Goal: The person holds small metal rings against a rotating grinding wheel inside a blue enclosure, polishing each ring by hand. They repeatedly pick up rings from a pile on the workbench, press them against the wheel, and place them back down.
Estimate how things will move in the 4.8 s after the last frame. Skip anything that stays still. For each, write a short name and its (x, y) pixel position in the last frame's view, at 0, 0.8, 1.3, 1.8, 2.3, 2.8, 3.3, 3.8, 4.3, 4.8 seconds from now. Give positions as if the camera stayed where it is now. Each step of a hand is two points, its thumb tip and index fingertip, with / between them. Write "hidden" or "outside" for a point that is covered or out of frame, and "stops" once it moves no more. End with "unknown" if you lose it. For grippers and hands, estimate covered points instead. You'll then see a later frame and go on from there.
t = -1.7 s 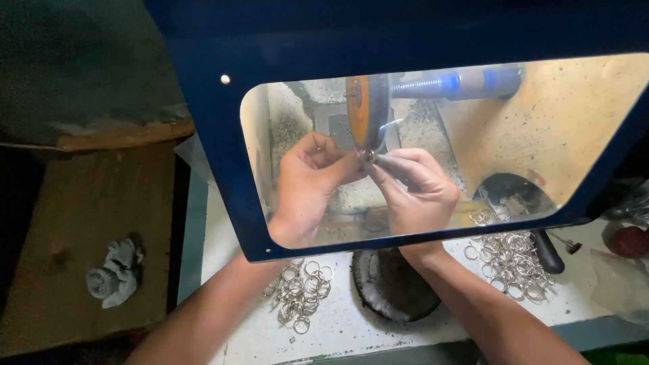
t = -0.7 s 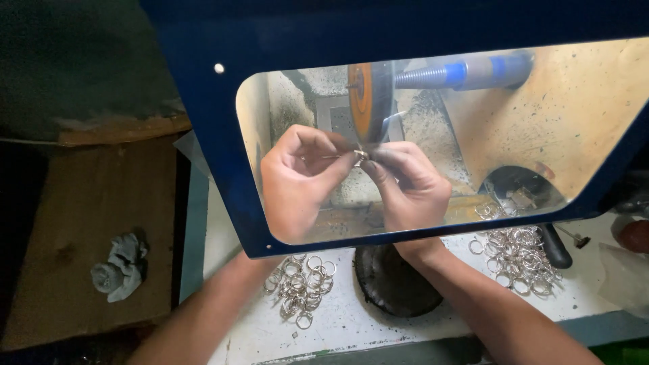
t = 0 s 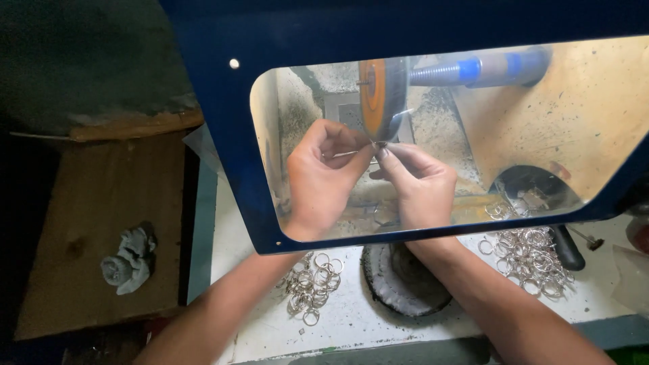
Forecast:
silver ring: (378, 146) (367, 139) (380, 157) (379, 146) (373, 146) (367, 143) (366, 154) (370, 148) (396, 194) (463, 264)
left hand: (371, 149)/(357, 144) (363, 142)/(343, 139) (373, 160)/(357, 163) (372, 145)/(343, 146) (372, 144)/(342, 136) (373, 141)/(344, 136) (364, 154)/(340, 144) (371, 147)/(345, 136) (389, 216)/(382, 205) (380, 221)/(367, 230)
right hand: (377, 149)/(377, 144) (359, 144)/(367, 148) (382, 155)/(387, 148) (381, 151)/(386, 146) (371, 144)/(377, 146) (367, 143)/(375, 145) (373, 156)/(369, 156) (377, 142)/(372, 148) (399, 196)/(399, 191) (462, 276)/(467, 264)

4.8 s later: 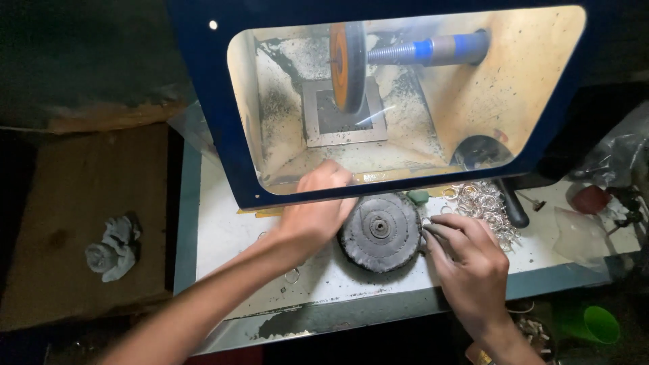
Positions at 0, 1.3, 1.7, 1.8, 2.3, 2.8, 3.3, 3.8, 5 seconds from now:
silver ring: (425, 224) (400, 231) (384, 229) (382, 230) (378, 229) (349, 267) stops
small pile of silver rings: (288, 245) (288, 245) (288, 245) (288, 245) (292, 245) (314, 241) (314, 241) (344, 222) (318, 232)
right hand: (423, 234)/(427, 222) (399, 246)/(401, 234) (386, 241)/(386, 232) (386, 242)/(388, 229) (382, 244)/(378, 221) (348, 261)/(343, 242) (342, 236)/(339, 236) (377, 211)/(361, 213) (344, 127)/(347, 122)

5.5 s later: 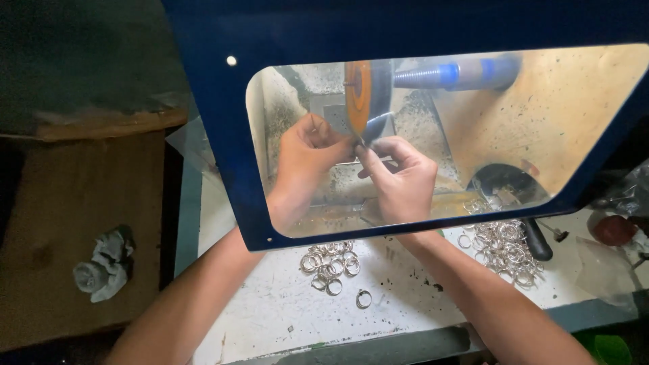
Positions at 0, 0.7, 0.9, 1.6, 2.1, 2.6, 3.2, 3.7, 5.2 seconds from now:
left hand: (361, 141)/(330, 139) (367, 141)/(343, 145) (365, 143)/(342, 147) (362, 146)/(343, 148) (364, 147)/(344, 147) (363, 146)/(345, 147) (362, 142)/(347, 145) (357, 143)/(340, 144) (357, 144)/(341, 139)

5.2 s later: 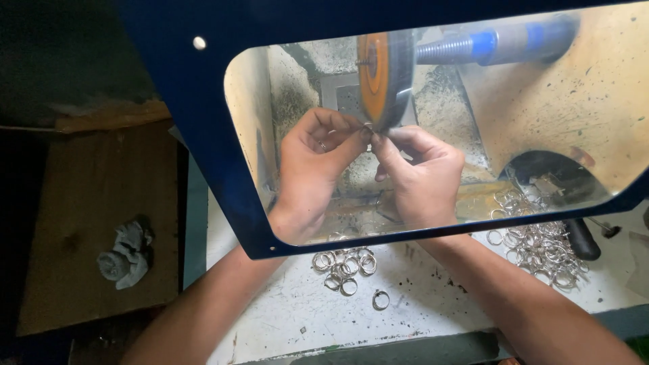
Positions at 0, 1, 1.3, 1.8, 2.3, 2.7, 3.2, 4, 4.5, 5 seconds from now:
silver ring: (380, 300) (380, 300) (380, 300) (380, 300) (380, 300) (380, 300) (391, 311) (413, 316) stops
silver ring: (370, 130) (372, 130) (367, 130) (380, 142) (381, 138) (386, 268) (396, 285) (411, 313) stops
silver ring: hidden hidden hidden hidden hidden hidden hidden (368, 255) (385, 147) (383, 142)
left hand: (371, 134)/(352, 128) (375, 137)/(359, 120) (366, 135)/(348, 115) (374, 142)/(355, 129) (378, 137)/(356, 129) (349, 128)/(344, 123) (350, 131)/(346, 126) (350, 130)/(352, 130) (381, 150)/(369, 132) (378, 138)/(361, 131)
right hand: (372, 134)/(376, 132) (377, 131)/(371, 142) (369, 134)/(367, 144) (378, 143)/(385, 143) (381, 139)/(383, 142) (393, 259)/(384, 260) (392, 316)/(390, 317) (377, 254)/(376, 260) (390, 151)/(390, 149) (379, 147)/(384, 144)

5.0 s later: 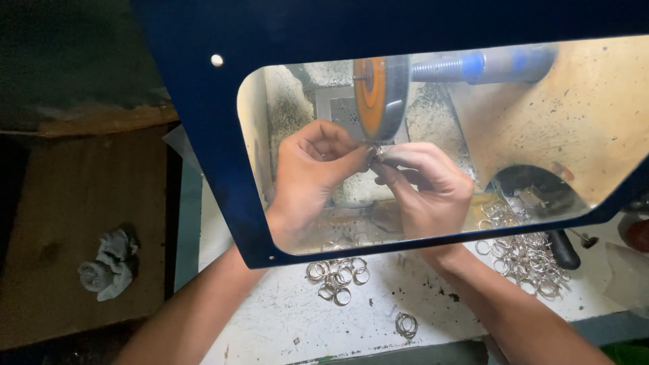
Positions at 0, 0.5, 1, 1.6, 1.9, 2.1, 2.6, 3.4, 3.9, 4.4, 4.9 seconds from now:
silver ring: (377, 154) (378, 150) (371, 148) (369, 144) (378, 160) (380, 161) (376, 145) (375, 156) (373, 146) (374, 144) (373, 141)
left hand: (372, 150)/(356, 144) (369, 143)/(352, 141) (365, 142)/(351, 141) (363, 144)/(350, 141) (373, 162)/(361, 160) (373, 162)/(361, 157) (370, 145)/(354, 147) (372, 154)/(357, 156) (370, 143)/(356, 141) (369, 141)/(356, 140) (366, 140)/(351, 137)
right hand: (374, 159)/(378, 156) (374, 148)/(378, 147) (371, 148)/(376, 142) (369, 146)/(369, 148) (384, 172)/(379, 173) (388, 172)/(381, 176) (371, 155)/(372, 156) (374, 163)/(377, 163) (367, 151)/(371, 149) (368, 147)/(371, 148) (367, 144)/(369, 147)

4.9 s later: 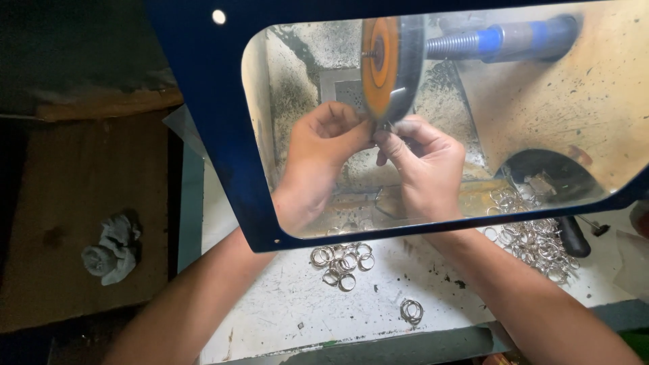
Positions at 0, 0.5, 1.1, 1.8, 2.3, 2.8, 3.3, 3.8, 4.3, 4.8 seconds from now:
silver ring: (383, 128) (389, 142) (379, 129) (383, 141) (386, 141) (384, 135) (394, 217) (405, 299) stops
left hand: (377, 126)/(361, 124) (387, 141)/(372, 150) (377, 125)/(360, 128) (382, 139)/(380, 124) (384, 137)/(386, 141) (380, 131)/(387, 133) (373, 125)/(376, 127) (353, 120)/(356, 124) (356, 120)/(361, 127) (385, 152)/(383, 133)
right hand: (377, 131)/(378, 134) (385, 144)/(389, 142) (386, 124)/(389, 123) (389, 140)/(387, 145) (376, 147)/(386, 142) (383, 135)/(384, 131) (389, 132)/(387, 130) (399, 296)/(396, 294) (373, 224)/(366, 229) (390, 155)/(396, 145)

